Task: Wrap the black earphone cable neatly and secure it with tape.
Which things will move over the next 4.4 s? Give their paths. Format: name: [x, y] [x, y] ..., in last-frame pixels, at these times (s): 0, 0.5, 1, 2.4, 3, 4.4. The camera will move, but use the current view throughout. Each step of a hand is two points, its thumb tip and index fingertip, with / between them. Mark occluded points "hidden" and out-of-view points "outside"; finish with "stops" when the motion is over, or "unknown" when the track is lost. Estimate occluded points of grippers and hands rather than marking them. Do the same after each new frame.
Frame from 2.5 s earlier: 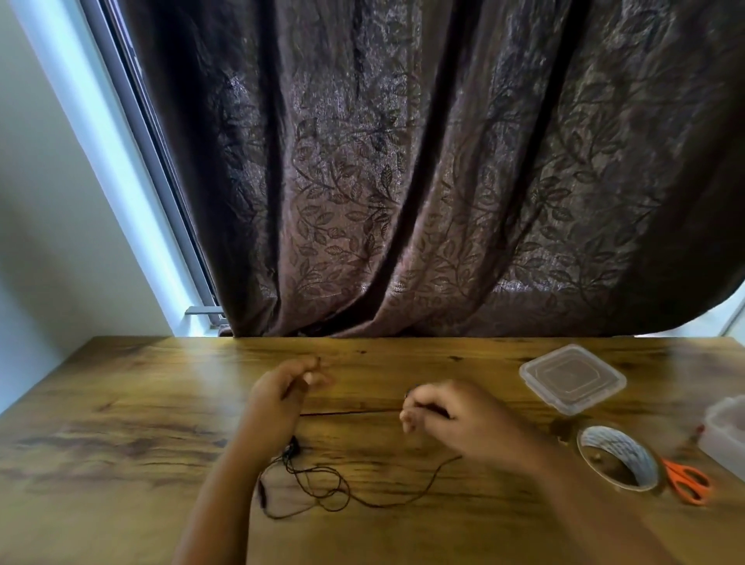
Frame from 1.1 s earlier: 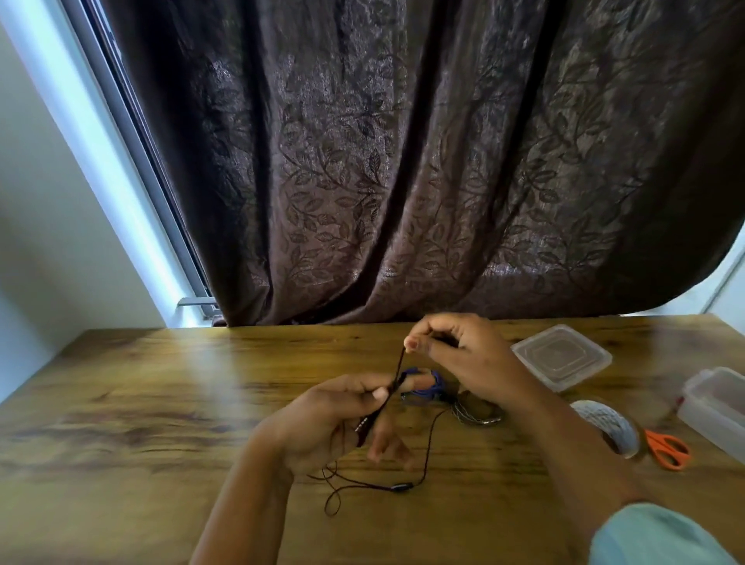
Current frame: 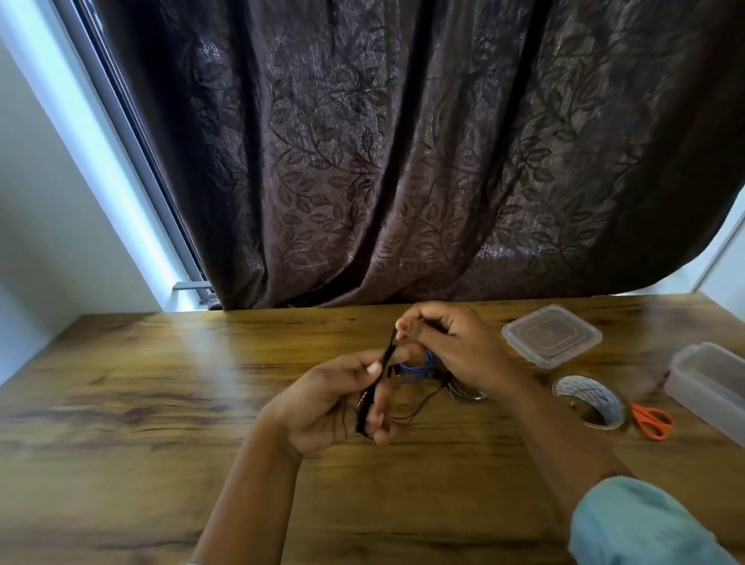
black earphone cable: [372, 394] [350, 349] [371, 402] [369, 397] [385, 373] [428, 416]
left hand: [390, 373]/[424, 356] [341, 316]/[343, 286] [383, 380]/[393, 393] [381, 367]/[405, 369] [367, 343]/[401, 320] [414, 377]/[423, 393]
right hand: [396, 320]/[394, 336] [376, 389]/[372, 412] [394, 391]/[398, 410] [392, 336]/[387, 342] [393, 335]/[370, 343] [426, 373]/[417, 383]

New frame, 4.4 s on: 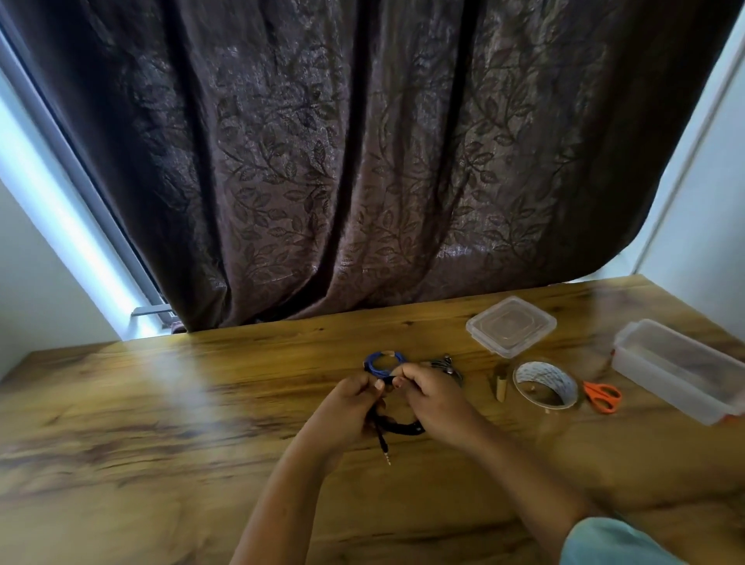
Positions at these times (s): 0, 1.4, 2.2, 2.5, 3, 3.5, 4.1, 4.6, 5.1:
black earphone cable: [396, 417] [487, 445] stops
brown tape roll: [544, 390] [579, 374] [612, 380] [607, 382] [605, 378] [604, 382] [608, 388] [601, 390] [597, 388]
orange-handled scissors: [597, 393] [597, 393] [598, 388] [593, 383] [630, 356] [645, 372] [646, 369] [639, 365] [642, 360]
left hand: [381, 380]/[390, 395] [504, 379]/[496, 349] [567, 357]/[580, 345] [566, 356]/[595, 351] [563, 353]/[589, 334] [563, 359]/[584, 341] [573, 364]/[599, 349] [573, 365]/[588, 350] [571, 361]/[584, 338]
right hand: [392, 375]/[384, 385] [524, 394]/[526, 351] [596, 394]/[588, 379] [603, 395]/[594, 380] [605, 359]/[610, 373] [642, 397]/[621, 380] [629, 400]/[615, 379] [620, 389]/[612, 376] [628, 371]/[609, 356]

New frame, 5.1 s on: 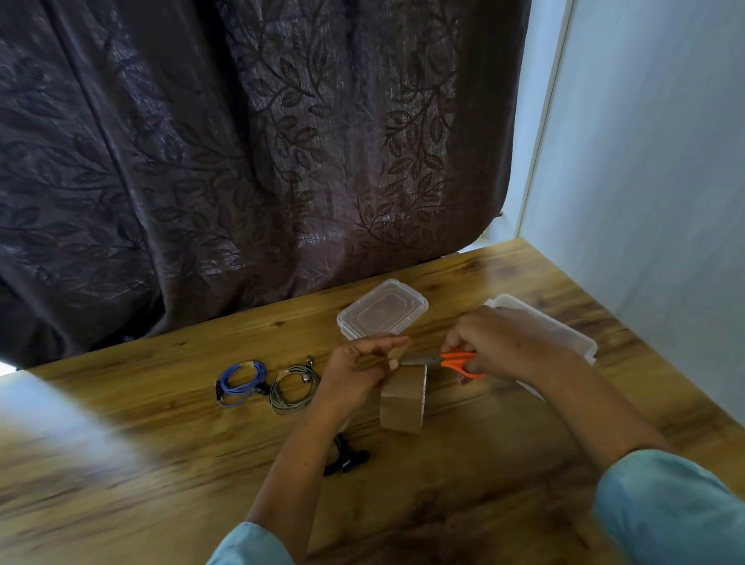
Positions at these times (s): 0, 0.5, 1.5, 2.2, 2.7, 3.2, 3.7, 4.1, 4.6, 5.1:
black earphone cable: [342, 456] [342, 456] [342, 456] [342, 456] [342, 456] [342, 456] [327, 459] [319, 447] [311, 458] [306, 459]
brown tape roll: [404, 398] [404, 387] [402, 383] [401, 369] stops
orange-handled scissors: [449, 361] [474, 350] [444, 406] stops
small piece of brown tape: [397, 350] [393, 333] [368, 328] [331, 372] [327, 374] [328, 387] [315, 419] [301, 407] [285, 417] [284, 420]
left hand: [398, 363]/[408, 338] [400, 367]/[396, 318] [397, 356]/[375, 313] [343, 391]/[337, 365] [333, 399]/[330, 369] [280, 433]/[283, 419] [295, 448]/[283, 435] [295, 435]/[311, 421] [287, 435]/[301, 424] [278, 414]/[296, 417]
right hand: [452, 367]/[438, 351] [464, 375]/[481, 366] [396, 374]/[395, 368] [392, 393]/[383, 376] [330, 373]/[325, 371] [337, 386]/[334, 386] [322, 414]/[314, 414] [312, 401]/[299, 399] [302, 422]/[284, 425] [299, 427]/[285, 418]

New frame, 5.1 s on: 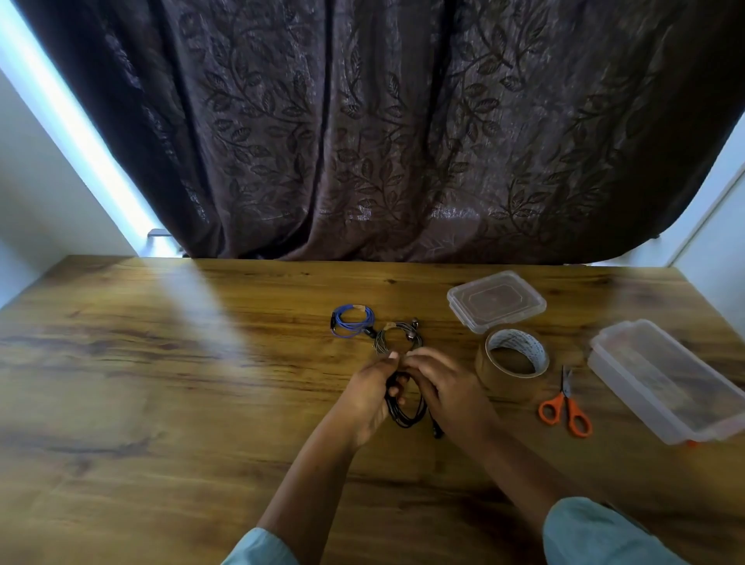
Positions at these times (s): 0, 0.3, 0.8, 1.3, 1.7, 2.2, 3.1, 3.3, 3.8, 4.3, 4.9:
black earphone cable: [406, 402] [410, 400] [419, 393] [428, 383] [428, 376] [430, 375] [424, 382] [421, 397] [400, 398] [397, 399] [420, 419]
small piece of brown tape: [399, 361] [398, 360] [409, 358] [420, 361] hidden hidden hidden hidden hidden hidden hidden
left hand: [395, 354]/[412, 362] [400, 358]/[405, 334] [413, 359]/[423, 331] [423, 368]/[431, 329] [422, 362]/[428, 334] [422, 358]/[423, 343] [417, 373]/[428, 366] [414, 371]/[423, 375] [399, 375]/[407, 369] [384, 378]/[400, 369] [431, 365]/[441, 354]
right hand: [411, 371]/[399, 360] [414, 368]/[399, 355] [423, 377]/[414, 335] [423, 361]/[415, 336] [426, 353]/[422, 346] [427, 358]/[423, 351] [428, 362]/[423, 356] [417, 378]/[417, 364] [418, 396]/[408, 375] [410, 399]/[407, 381] [452, 375]/[447, 366]

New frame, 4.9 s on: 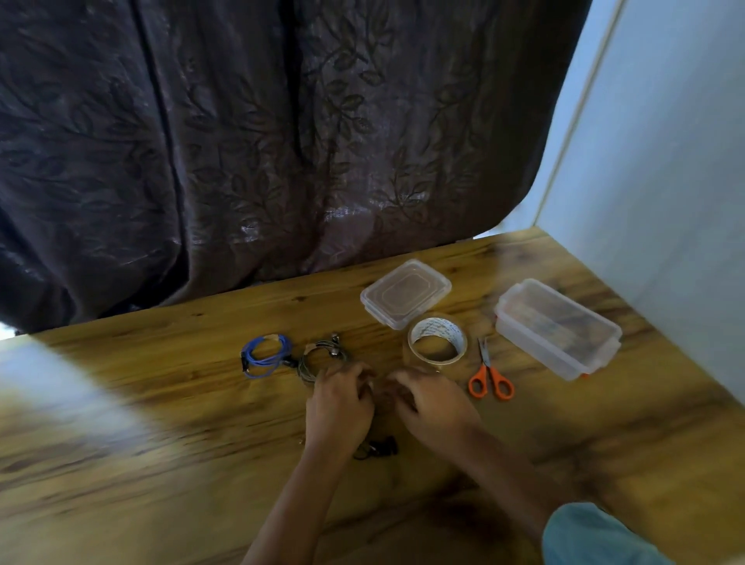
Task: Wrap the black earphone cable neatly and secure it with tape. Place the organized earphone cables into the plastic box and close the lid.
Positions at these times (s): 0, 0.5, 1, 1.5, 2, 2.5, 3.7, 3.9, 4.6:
black earphone cable: [365, 443] [344, 433] [339, 433] [339, 433] [339, 433] [339, 433] [284, 426] [227, 483] [239, 514]
clear plastic box: [558, 328] [558, 328] [560, 325] [540, 313] [291, 459] [235, 519] [258, 496] [252, 501] [260, 490]
left hand: [363, 380]/[370, 364] [326, 426]/[313, 412] [443, 363]/[442, 346] [467, 350]/[470, 338] [187, 498]/[246, 483] outside/[174, 555] [178, 542]/[182, 519] [182, 541]/[182, 533] [185, 535]/[190, 513]
right hand: [386, 386]/[379, 377] [367, 424]/[359, 401] [504, 349]/[514, 319] [561, 361]/[549, 343] [323, 507]/[310, 501] outside/[247, 552] [287, 441]/[287, 423] [240, 487]/[237, 478] [222, 503]/[217, 494]

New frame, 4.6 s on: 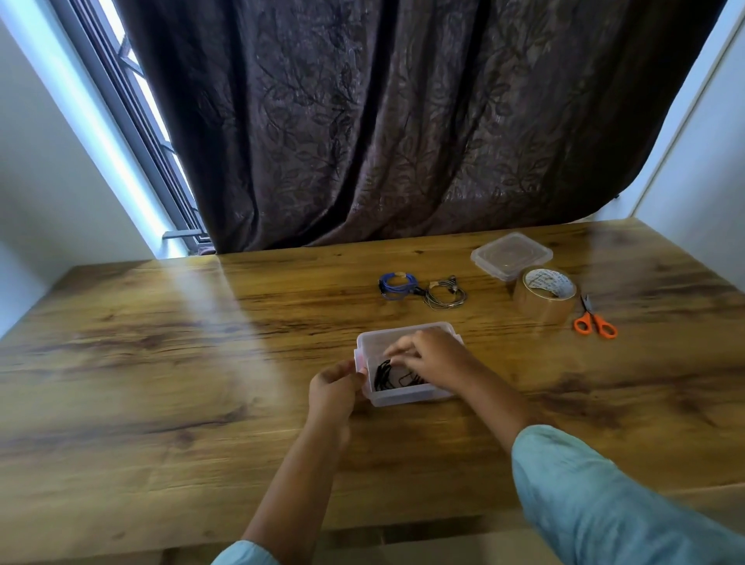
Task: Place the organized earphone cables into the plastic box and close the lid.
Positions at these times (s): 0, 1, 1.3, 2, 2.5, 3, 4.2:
grey coiled earphones: [443, 292] [445, 293] [446, 292] [420, 331] [421, 355] [422, 361] [422, 361]
left hand: [364, 375]/[362, 366] [436, 297]/[418, 299] [437, 301]/[427, 300] [397, 333]/[394, 345] [399, 358]/[389, 354] [381, 331]/[382, 337] [393, 277]/[391, 277]
right hand: [393, 356]/[385, 353] [461, 296]/[461, 301] [461, 290]/[458, 292] [435, 329]/[440, 323] [444, 342]/[440, 336] [438, 327]/[434, 328] [416, 271]/[417, 269]

